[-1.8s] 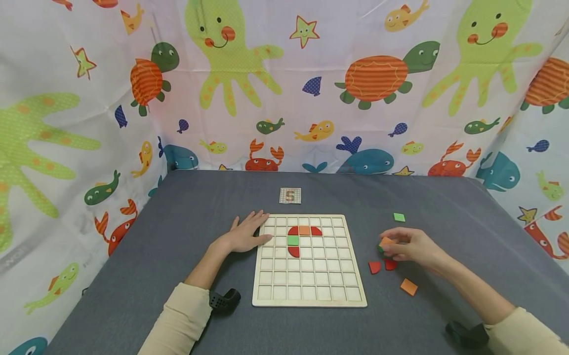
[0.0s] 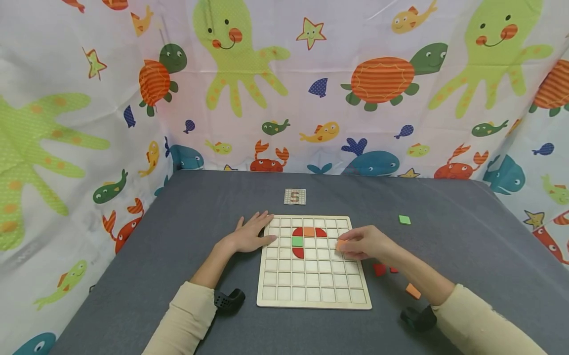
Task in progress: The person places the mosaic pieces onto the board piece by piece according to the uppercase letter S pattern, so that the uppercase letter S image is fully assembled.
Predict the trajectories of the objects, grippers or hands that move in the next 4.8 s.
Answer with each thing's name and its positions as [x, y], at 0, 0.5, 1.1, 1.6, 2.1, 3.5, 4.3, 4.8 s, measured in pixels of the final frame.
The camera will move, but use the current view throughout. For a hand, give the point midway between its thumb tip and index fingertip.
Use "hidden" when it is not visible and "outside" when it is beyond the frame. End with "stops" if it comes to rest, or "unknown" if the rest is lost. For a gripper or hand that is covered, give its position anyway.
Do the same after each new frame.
orange square tile: [340, 246] [329, 246] [318, 251] [314, 253] stops
right hand: [340, 243] [330, 244] [319, 248] [313, 248] [314, 245] [320, 236] [364, 224] [370, 222]

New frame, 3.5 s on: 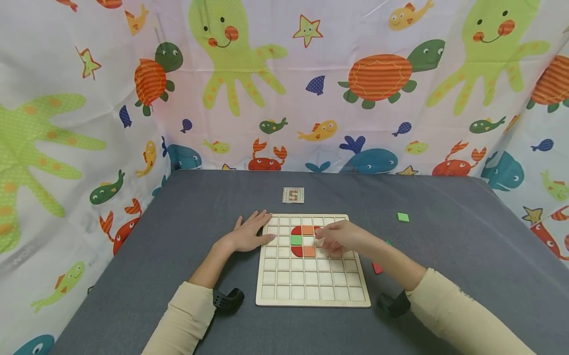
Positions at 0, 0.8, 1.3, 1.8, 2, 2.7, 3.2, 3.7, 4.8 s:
right hand: [319, 235] [363, 222] [368, 220] [371, 221] [375, 223] [384, 231] [385, 244] [384, 247] [384, 238]

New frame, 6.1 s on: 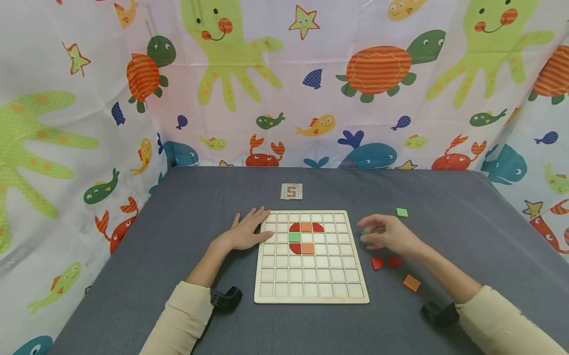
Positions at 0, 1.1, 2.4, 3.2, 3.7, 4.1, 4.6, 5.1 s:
dark green quarter-circle tile: [365, 232] [330, 239] [319, 251] stops
right hand: [361, 232] [328, 240] [317, 241] [318, 238] [338, 223] [368, 210] [394, 203] [403, 200]

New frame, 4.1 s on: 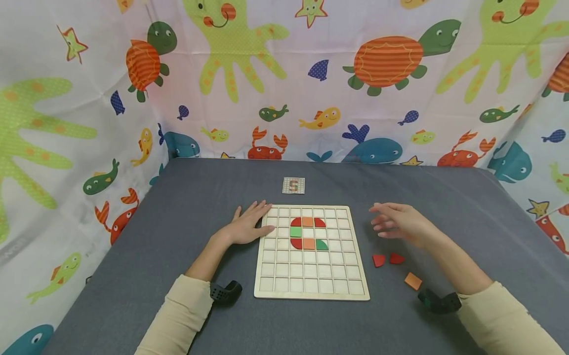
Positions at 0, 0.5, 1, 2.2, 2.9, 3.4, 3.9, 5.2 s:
light green square tile: [406, 209] [406, 209] [406, 209] [406, 209] [399, 208] [399, 207] [399, 206] [386, 210]
right hand: [373, 208] [399, 201] [408, 198] [412, 194] [398, 202] [397, 203] [396, 205] [383, 208]

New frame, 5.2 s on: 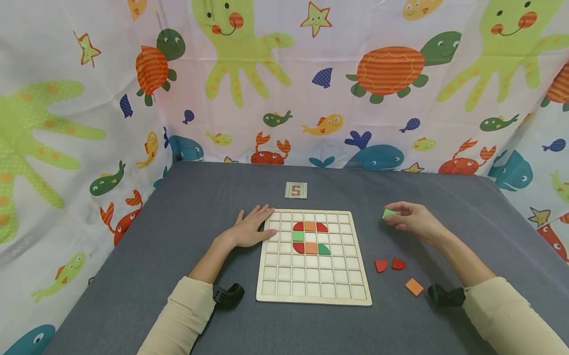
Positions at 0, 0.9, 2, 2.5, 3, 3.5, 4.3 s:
light green square tile: [389, 214] [369, 227] [356, 245] [347, 251] [339, 254] [336, 256] [329, 260]
right hand: [385, 212] [366, 227] [356, 244] [348, 249] [340, 251] [337, 253] [330, 258]

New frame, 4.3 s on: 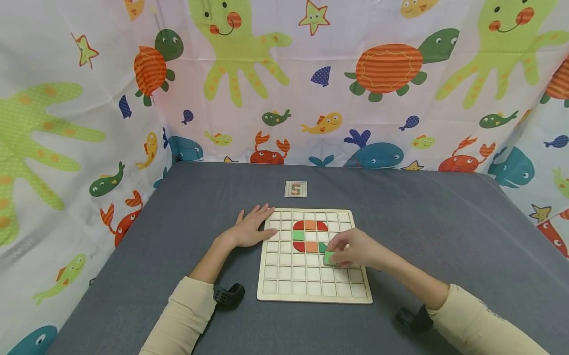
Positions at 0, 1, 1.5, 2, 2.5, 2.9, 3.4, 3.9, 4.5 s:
right hand: [330, 256] [327, 257] [328, 258] [328, 254] [345, 234] [357, 233] [371, 234] [384, 234] [390, 236]

